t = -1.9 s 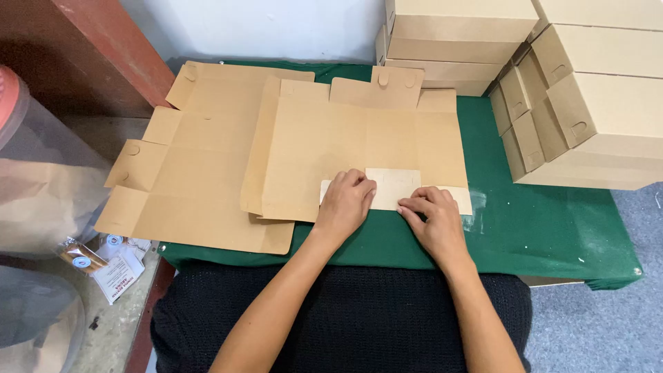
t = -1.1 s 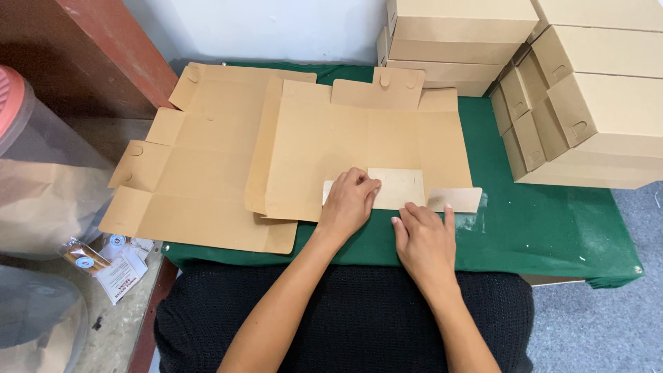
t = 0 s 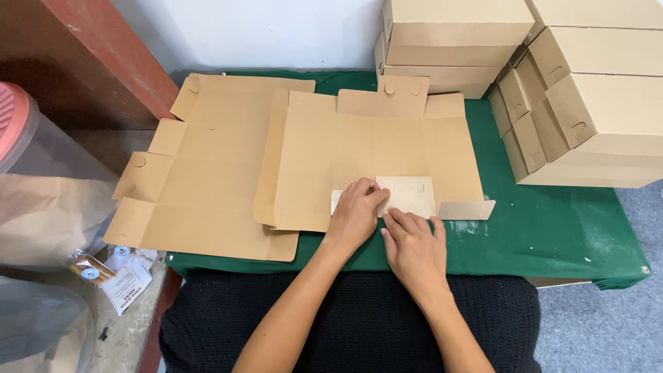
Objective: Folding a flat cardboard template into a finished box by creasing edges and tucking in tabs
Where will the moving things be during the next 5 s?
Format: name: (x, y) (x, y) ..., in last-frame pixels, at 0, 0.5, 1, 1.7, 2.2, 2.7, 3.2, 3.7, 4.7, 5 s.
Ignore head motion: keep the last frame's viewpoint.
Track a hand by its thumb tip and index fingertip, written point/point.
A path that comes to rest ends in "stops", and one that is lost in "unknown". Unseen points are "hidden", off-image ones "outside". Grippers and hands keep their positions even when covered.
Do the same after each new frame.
brown cardboard box template with folded flaps: (372, 153) (374, 154) (374, 154) (372, 154) (374, 154) (382, 157) (382, 156) (383, 157) (392, 162) (393, 163)
left hand: (376, 202)/(387, 199) (378, 201)/(390, 199) (387, 202)/(390, 197) (394, 208)/(390, 198) (382, 206)/(391, 197) (352, 222)/(363, 217) (357, 211)/(368, 209) (353, 202)/(368, 196) (337, 214)/(337, 203) (333, 216)/(333, 215)
right hand: (382, 230)/(385, 215) (397, 224)/(403, 214) (412, 229)/(411, 217) (442, 223)/(449, 206) (394, 212)/(407, 191) (403, 217)/(420, 198) (384, 215)/(412, 188) (351, 219)/(386, 181) (362, 224)/(378, 196) (361, 232)/(349, 228)

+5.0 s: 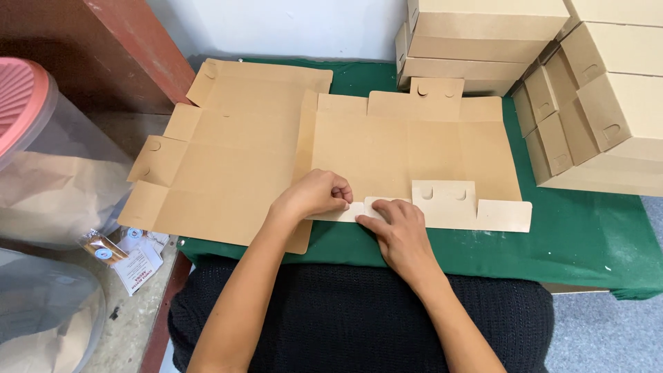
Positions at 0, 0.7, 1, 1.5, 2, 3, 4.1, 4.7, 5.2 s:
left hand: (344, 209)/(344, 208) (345, 205)/(349, 205) (344, 206)/(347, 204) (305, 215)/(305, 210) (303, 223)/(310, 222) (317, 211)/(314, 210) (369, 216)/(345, 208) (414, 222)/(421, 205) (418, 227)/(419, 203)
right hand: (372, 227)/(360, 222) (318, 235)/(319, 224) (335, 239)/(330, 225) (333, 230)/(327, 216) (334, 228)/(327, 216) (333, 216)/(337, 209) (425, 222)/(431, 226) (422, 225)/(424, 226) (467, 217)/(474, 214)

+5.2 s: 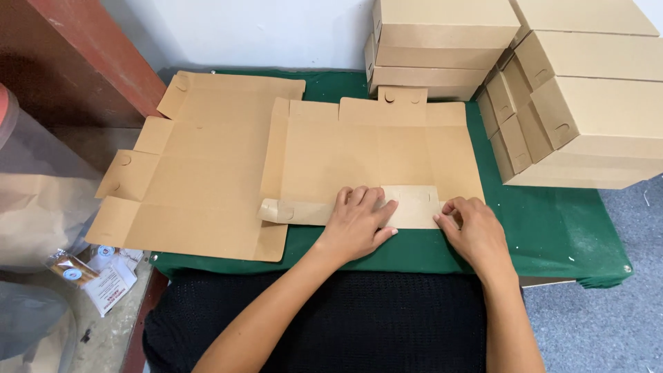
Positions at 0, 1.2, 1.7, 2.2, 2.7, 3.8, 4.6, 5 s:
brown cardboard box template with folded flaps: (373, 162) (362, 162) (349, 171) (351, 172) stops
left hand: (392, 231)/(393, 207) (367, 225)/(374, 222) (364, 237)/(362, 232) (419, 224)/(413, 210) (422, 225)/(415, 212) (419, 171)/(420, 153) stops
right hand: (439, 219)/(445, 215) (434, 236)/(442, 206) (419, 239)/(417, 215) (437, 184)/(436, 167) (468, 110)/(456, 113) (427, 154)/(416, 144) (425, 160)/(415, 145) (439, 164)/(444, 146)

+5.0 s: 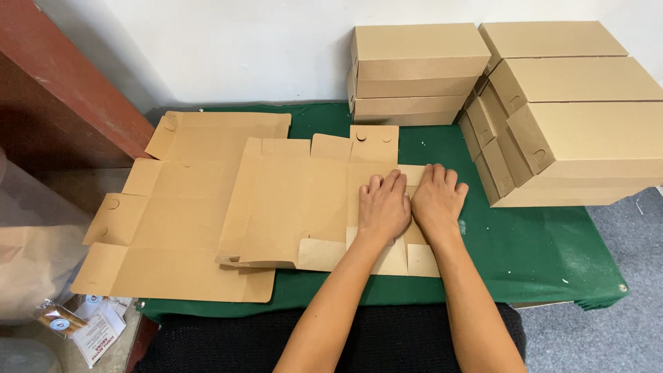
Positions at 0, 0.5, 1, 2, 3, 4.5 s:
left hand: (406, 196)/(403, 177) (405, 198)/(405, 178) (404, 198)/(405, 180) (398, 198)/(402, 185) (363, 172)/(364, 168) (366, 185)/(363, 169)
right hand: (426, 188)/(430, 170) (411, 194)/(406, 171) (430, 187)/(429, 171) (410, 176)/(410, 139) (393, 169)/(391, 167) (384, 178)/(382, 175)

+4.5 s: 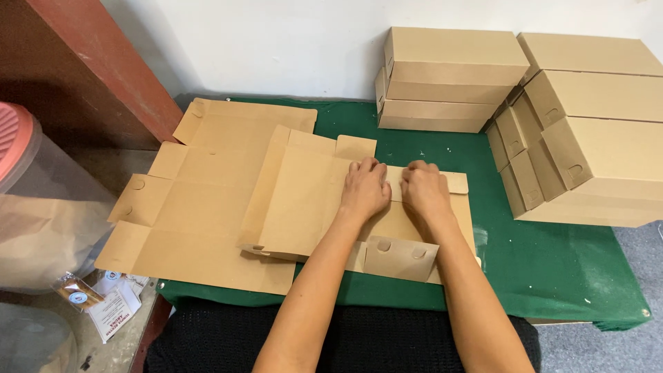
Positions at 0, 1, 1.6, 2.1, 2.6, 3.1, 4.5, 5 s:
brown cardboard box template with folded flaps: (363, 209) (375, 216) (373, 217) (376, 215) (376, 219) stops
left hand: (386, 185)/(384, 170) (353, 160)/(356, 155) (359, 194)/(357, 187) (356, 192)/(356, 188) (352, 172)/(352, 181) (353, 184)/(353, 184) (336, 178)/(329, 138) (331, 187)/(331, 178)
right hand: (404, 180)/(402, 177) (402, 189)/(396, 177) (397, 194)/(392, 184) (394, 180)/(392, 177) (373, 181)/(371, 173) (366, 181)/(366, 172) (367, 185)/(357, 176) (363, 181)/(353, 175)

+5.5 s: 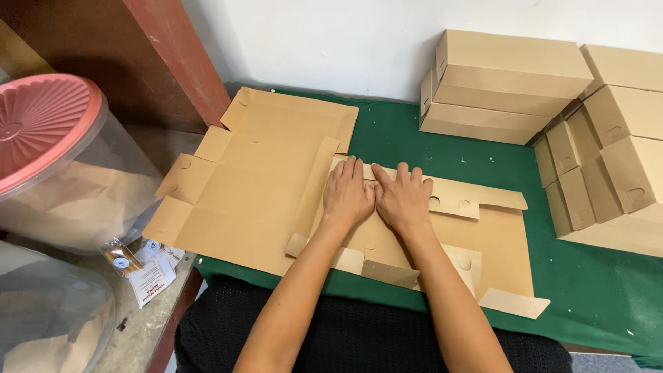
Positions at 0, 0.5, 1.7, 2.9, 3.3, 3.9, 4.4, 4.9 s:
left hand: (369, 185)/(361, 164) (342, 167)/(345, 164) (345, 175)/(351, 170) (356, 178)/(357, 164) (362, 183)/(364, 167) stops
right hand: (377, 184)/(377, 171) (378, 184)/(379, 174) (377, 185)/(376, 173) (376, 186)/(375, 173) (373, 185)/(374, 172) (381, 181)/(388, 170) (431, 182)/(420, 178) (438, 182)/(443, 183)

